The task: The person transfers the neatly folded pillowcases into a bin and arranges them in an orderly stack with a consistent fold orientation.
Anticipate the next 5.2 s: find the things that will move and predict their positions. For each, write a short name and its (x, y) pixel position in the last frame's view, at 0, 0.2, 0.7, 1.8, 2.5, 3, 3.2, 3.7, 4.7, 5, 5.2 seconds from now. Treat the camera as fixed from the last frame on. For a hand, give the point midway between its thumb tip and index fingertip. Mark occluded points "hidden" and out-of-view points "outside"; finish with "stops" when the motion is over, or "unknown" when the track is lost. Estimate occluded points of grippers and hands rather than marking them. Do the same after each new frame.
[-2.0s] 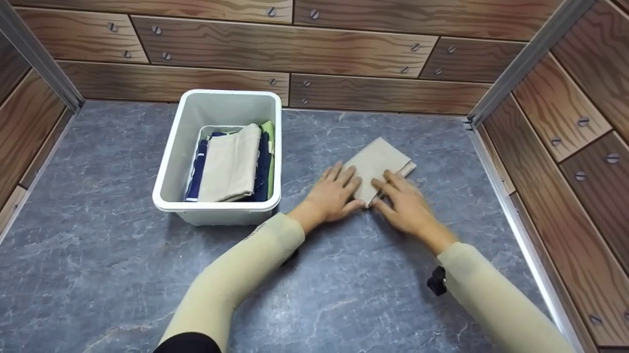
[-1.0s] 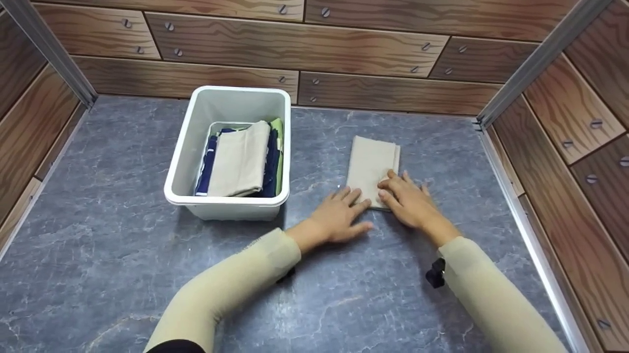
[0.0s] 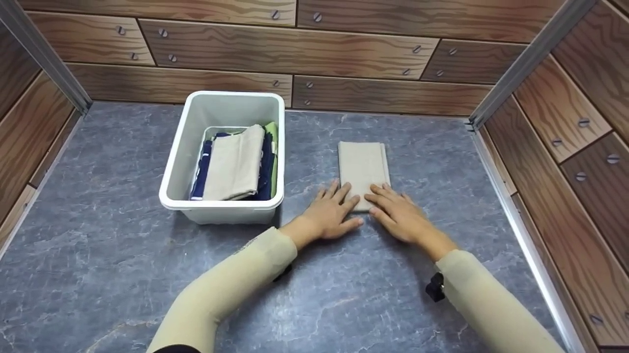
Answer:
left hand: (369, 211) (370, 206) (355, 164) (353, 165) (353, 163) (352, 166) (352, 166) (353, 165) (358, 190) stops
right hand: (375, 206) (377, 202) (403, 168) (396, 166) (391, 167) (393, 170) (393, 170) (390, 175) (386, 190) stops

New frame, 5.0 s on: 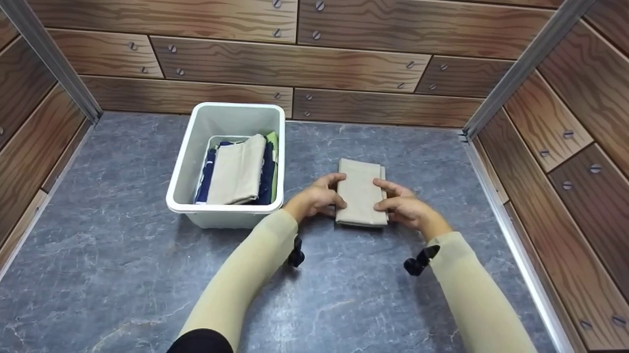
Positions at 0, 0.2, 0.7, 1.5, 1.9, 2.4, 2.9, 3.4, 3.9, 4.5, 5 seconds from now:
folded beige pillowcase: (362, 192) (362, 191) (364, 191) (375, 181) (376, 178) (375, 171) (369, 166) (359, 160) (350, 157) (336, 150) (326, 148)
left hand: (354, 197) (354, 196) (355, 196) (366, 189) (366, 185) (364, 178) (358, 173) (348, 169) (340, 165) (326, 159) (316, 156)
right hand: (380, 198) (381, 199) (383, 199) (396, 191) (397, 188) (396, 181) (391, 177) (382, 172) (373, 168) (361, 162) (351, 159)

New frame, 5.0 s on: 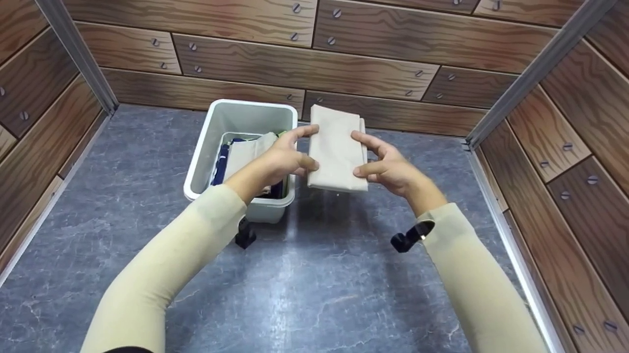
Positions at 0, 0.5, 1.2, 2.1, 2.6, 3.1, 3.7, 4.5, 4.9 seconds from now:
folded beige pillowcase: (337, 148) (324, 146) (304, 145) (285, 144) (273, 144) (266, 147) (256, 148) (254, 148) (251, 149)
left hand: (327, 155) (313, 153) (292, 153) (276, 151) (264, 151) (259, 152) (250, 153) (249, 154) (245, 155)
right hand: (360, 160) (348, 157) (329, 156) (311, 155) (299, 154) (291, 155) (280, 156) (277, 157) (273, 157)

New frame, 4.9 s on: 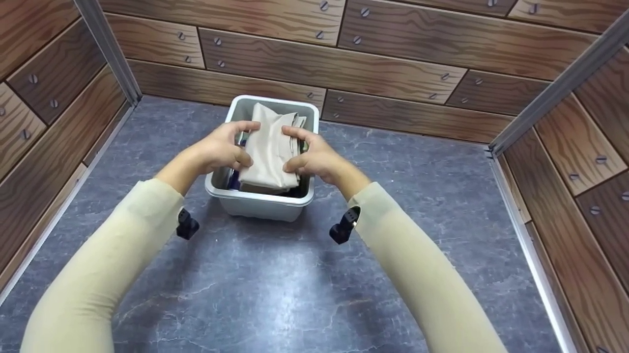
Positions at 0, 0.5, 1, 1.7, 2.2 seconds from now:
folded beige pillowcase: (272, 147) (273, 150) (273, 151) (269, 160) (271, 163)
left hand: (266, 152) (267, 155) (267, 154) (270, 159) (278, 156)
right hand: (294, 156) (296, 158) (298, 157) (304, 151) (317, 149)

